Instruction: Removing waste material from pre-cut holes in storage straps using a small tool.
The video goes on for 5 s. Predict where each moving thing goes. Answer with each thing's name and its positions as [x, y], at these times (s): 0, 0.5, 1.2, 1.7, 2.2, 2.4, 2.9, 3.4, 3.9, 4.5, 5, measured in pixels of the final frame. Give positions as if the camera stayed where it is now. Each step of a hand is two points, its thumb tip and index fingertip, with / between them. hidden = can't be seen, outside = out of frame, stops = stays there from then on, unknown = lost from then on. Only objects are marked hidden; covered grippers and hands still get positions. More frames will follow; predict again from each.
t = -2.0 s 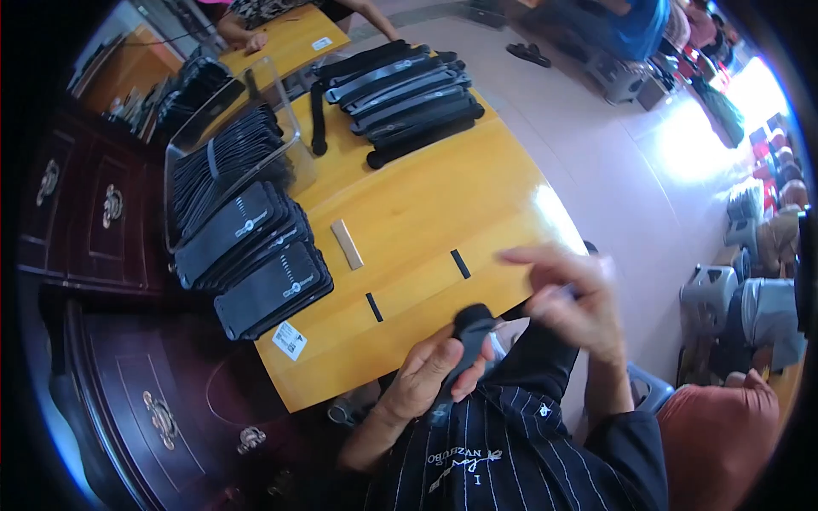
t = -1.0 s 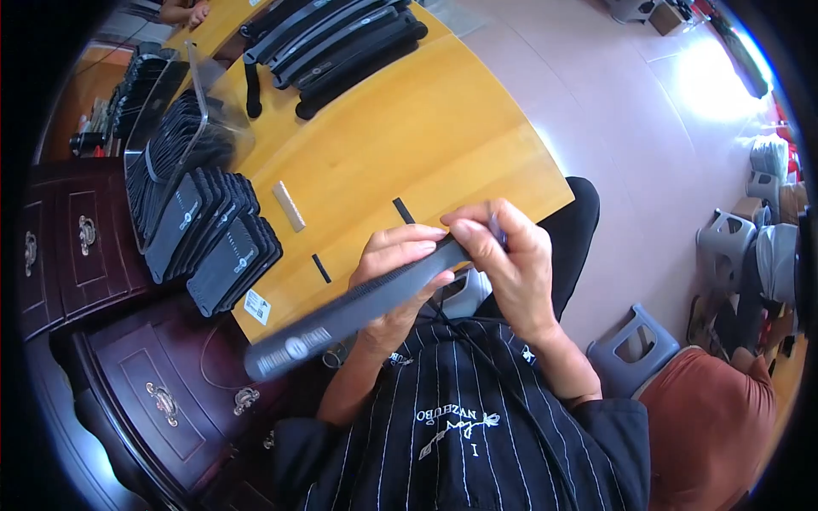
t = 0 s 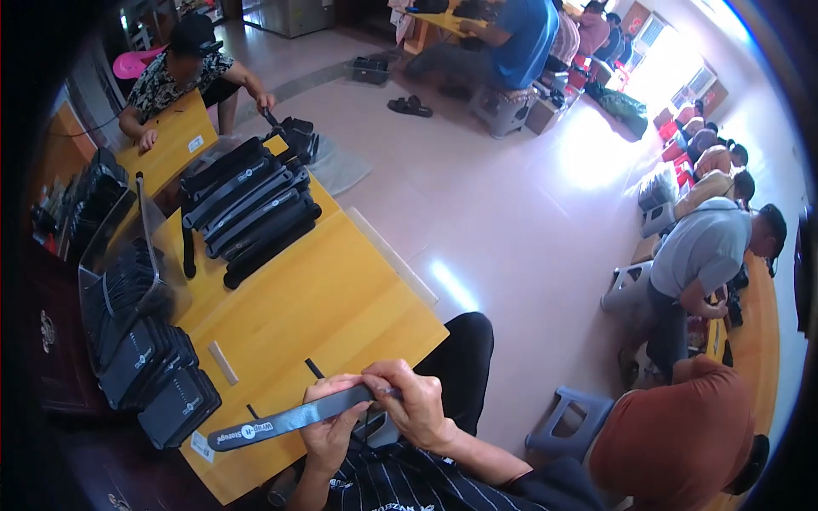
stack of gray storage straps: [297, 416] [283, 430] [280, 421] [285, 423] [283, 429] [284, 433] [306, 452] [316, 463] [326, 461] [328, 453] [298, 462]
small metal pick tool: [391, 392] [382, 403] [354, 416] [354, 413] [354, 416] [354, 415] [356, 414] [352, 419] [344, 411] [358, 397] [345, 395]
left hand: [364, 403]/[343, 384] [353, 420]/[333, 400] [332, 413]/[314, 397] [335, 411]/[313, 393] [333, 412]/[308, 396] [335, 413]/[309, 396] [337, 413]/[315, 402] [336, 420]/[315, 409] [337, 412]/[317, 409] [342, 402]/[320, 398] [329, 412]/[304, 400]
right hand: [370, 382]/[373, 370] [359, 393]/[359, 391] [365, 423]/[362, 412] [364, 421]/[358, 408] [365, 423]/[352, 411] [365, 422]/[352, 410] [368, 410]/[351, 410] [359, 422]/[352, 419] [355, 419]/[346, 419] [357, 402]/[356, 393] [350, 400]/[351, 395]

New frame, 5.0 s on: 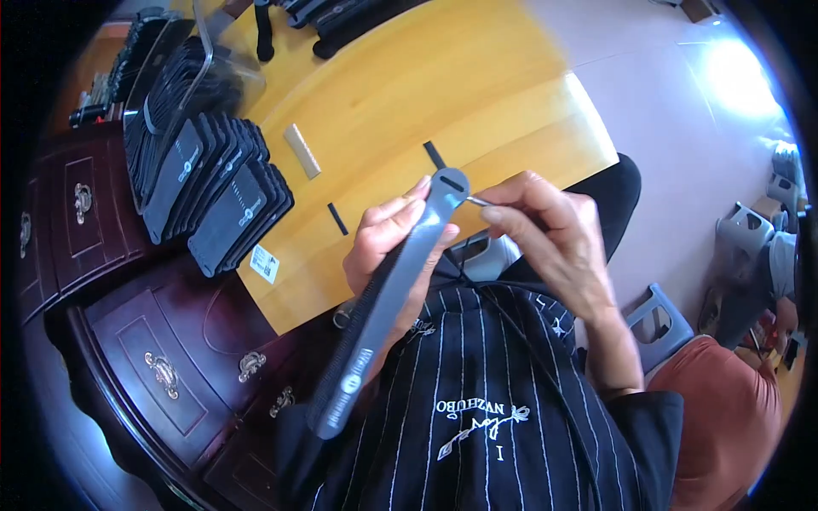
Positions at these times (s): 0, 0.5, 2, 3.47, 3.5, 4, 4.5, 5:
stack of gray storage straps: [387, 300] [379, 292] [453, 199] [416, 195] [413, 193] [398, 183] [379, 192] [369, 191]
small metal pick tool: [483, 203] [507, 212] hidden [518, 1] [504, 3] [455, 30] [465, 30] [501, 229]
single gray storage strap: hidden hidden [511, 193] outside outside [464, 19] [454, 18] [449, 27]
left hand: [451, 226]/[418, 201] [462, 245]/[432, 225] [519, 267]/[520, 265] [389, 238]/[445, 275] [387, 234]/[446, 270] [377, 224]/[432, 253] [387, 237]/[440, 224] [439, 202]/[444, 170]
right hand: [491, 212]/[492, 205] [512, 222]/[513, 201] [537, 166]/[529, 151] [544, 8]/[548, 9] [524, 14]/[526, 13] [460, 37]/[461, 27] [452, 37]/[466, 19] [509, 245]/[509, 236]

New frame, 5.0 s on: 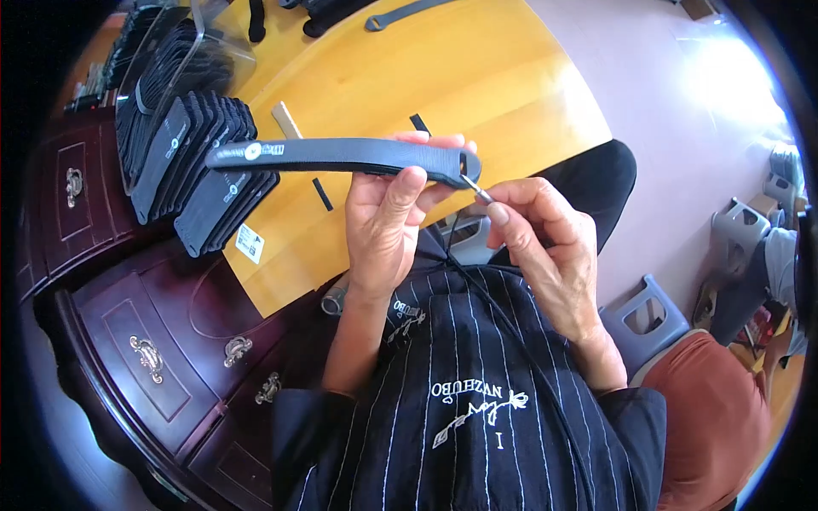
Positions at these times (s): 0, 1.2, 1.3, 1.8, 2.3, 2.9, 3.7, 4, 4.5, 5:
stack of gray storage straps: [348, 156] [380, 246] [391, 259] [428, 251] [376, 240] [391, 141] [401, 136] [475, 151] [418, 130] [468, 202]
small metal pick tool: [483, 195] [484, 184] [482, 184] [467, 155] [496, 146] [509, 183] [512, 190] [580, 131] [517, 180] hidden
single gray storage strap: hidden hidden hidden hidden hidden hidden hidden [511, 170] [418, 136] [631, 28]
left hand: [418, 166]/[424, 135] [456, 182]/[441, 148] [457, 182]/[432, 148] [457, 161]/[432, 141] [455, 180]/[437, 157] [490, 186]/[476, 154] [463, 211]/[468, 157] [465, 260]/[496, 213] [421, 166]/[452, 185] [426, 228]/[445, 280]
right hand: [492, 211]/[492, 203] [496, 200]/[487, 180] [492, 200]/[485, 180] [480, 167]/[476, 147] [501, 151]/[499, 120] [524, 191]/[513, 159] [484, 211]/[471, 190] [551, 125]/[545, 127] [470, 222]/[463, 149] [640, 20]/[636, 36]

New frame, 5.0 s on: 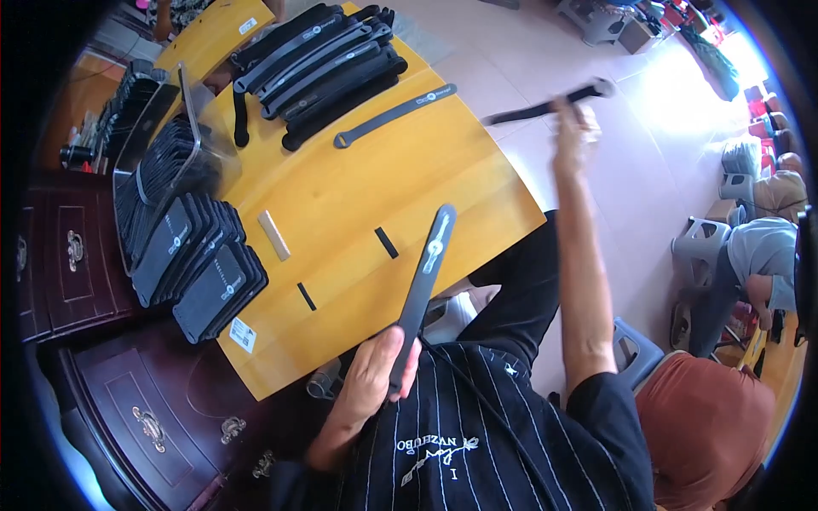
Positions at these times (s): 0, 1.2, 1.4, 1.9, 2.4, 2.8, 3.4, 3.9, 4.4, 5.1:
stack of gray storage straps: [419, 300] [342, 273] [343, 269] [336, 266] [303, 284] [324, 280] [335, 319] [369, 348] [384, 336] [346, 314]
small metal pick tool: hidden [404, 138] [417, 122] [410, 114] [426, 206] [422, 288] [425, 289] [403, 277] [409, 258] [429, 248]
single gray storage strap: [550, 106] [401, 143] [405, 143] [400, 135] stops
left hand: [388, 326]/[409, 363] [322, 299]/[358, 327] [324, 296]/[360, 324] [318, 298]/[362, 316] [341, 290]/[348, 262] [387, 277]/[363, 246] [403, 285]/[366, 262] [396, 281]/[361, 277] [408, 263]/[378, 267] [400, 266]/[367, 261]
right hand: [557, 94]/[556, 110] [407, 147]/[409, 126] [413, 128]/[420, 109] [405, 121]/[415, 108] [435, 224]/[441, 217] [427, 303]/[427, 283] [435, 301]/[426, 285] [413, 293]/[402, 281] [415, 270]/[410, 249] [438, 247]/[436, 230]

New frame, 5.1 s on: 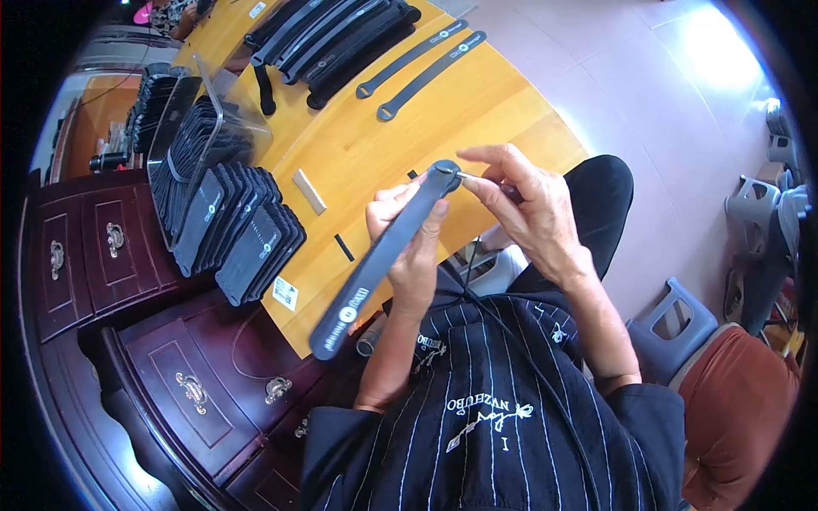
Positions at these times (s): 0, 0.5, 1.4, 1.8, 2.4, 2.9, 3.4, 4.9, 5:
stack of gray storage straps: [386, 253] [381, 217] [430, 169] [474, 169] [404, 197] [378, 193] [354, 199] [391, 223] [390, 224]
small metal pick tool: [473, 180] [487, 188] [508, 196] [501, 190] [596, 62] [477, 85] [453, 109] [482, 217] [482, 216]
single gray storage strap: hidden hidden [436, 167] [473, 169] [581, 42] [494, 74] [459, 98] stops
left hand: [443, 201]/[409, 197] [482, 198]/[451, 177] [440, 197]/[452, 232] [445, 200]/[478, 243] [381, 244]/[422, 282] [361, 235]/[400, 267] [339, 240]/[384, 266] [447, 213]/[430, 184] [449, 212]/[431, 184]
right hand: [482, 179]/[479, 161] [507, 209]/[493, 188] [535, 207]/[513, 178] [477, 212]/[471, 166] [584, 53]/[593, 56] [485, 90]/[492, 89] [455, 117]/[461, 103] [494, 230]/[489, 211] [495, 229]/[490, 210]

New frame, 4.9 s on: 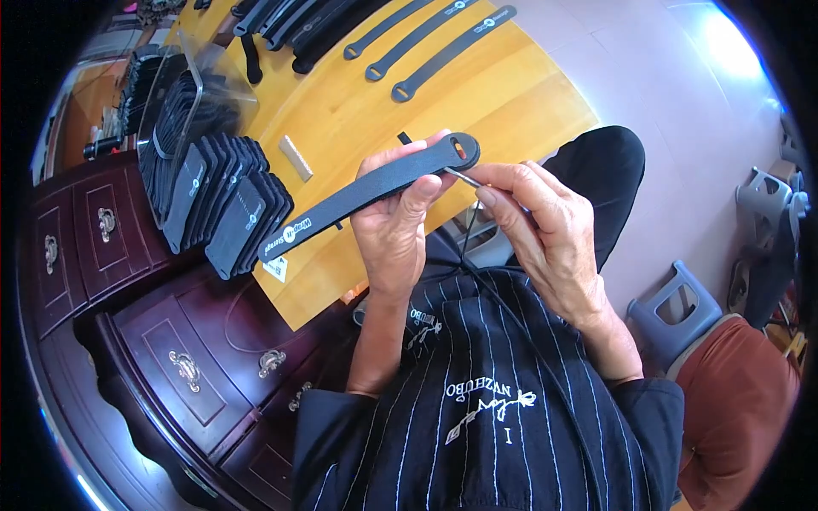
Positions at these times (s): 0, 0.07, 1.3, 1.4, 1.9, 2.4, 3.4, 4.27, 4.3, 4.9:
stack of gray storage straps: [368, 190] [368, 191] [403, 249] [404, 244] [437, 241] [337, 195] [374, 175] [463, 211] [459, 212] [346, 161]
small metal pick tool: [473, 183] [474, 181] [446, 157] [442, 151] [454, 138] [442, 153] hidden hidden hidden [481, 82]
single gray storage strap: hidden hidden hidden hidden hidden hidden [425, 177] [558, 47] [611, 30] [514, 63]
left hand: [433, 177]/[413, 145] [435, 177]/[415, 145] [437, 173]/[407, 151] [435, 168]/[407, 149] [453, 177]/[440, 155] [440, 165]/[420, 136] [450, 214]/[462, 208] [405, 237]/[438, 300] [406, 250]/[435, 313] [332, 209]/[376, 225]
right hand: [487, 197]/[482, 175] [488, 196]/[482, 174] [467, 172]/[458, 151] [463, 167]/[458, 149] [464, 149]/[459, 145] [466, 185]/[463, 162] [457, 144]/[441, 124] [580, 49]/[572, 34] [618, 29]/[611, 17] [499, 92]/[496, 79]

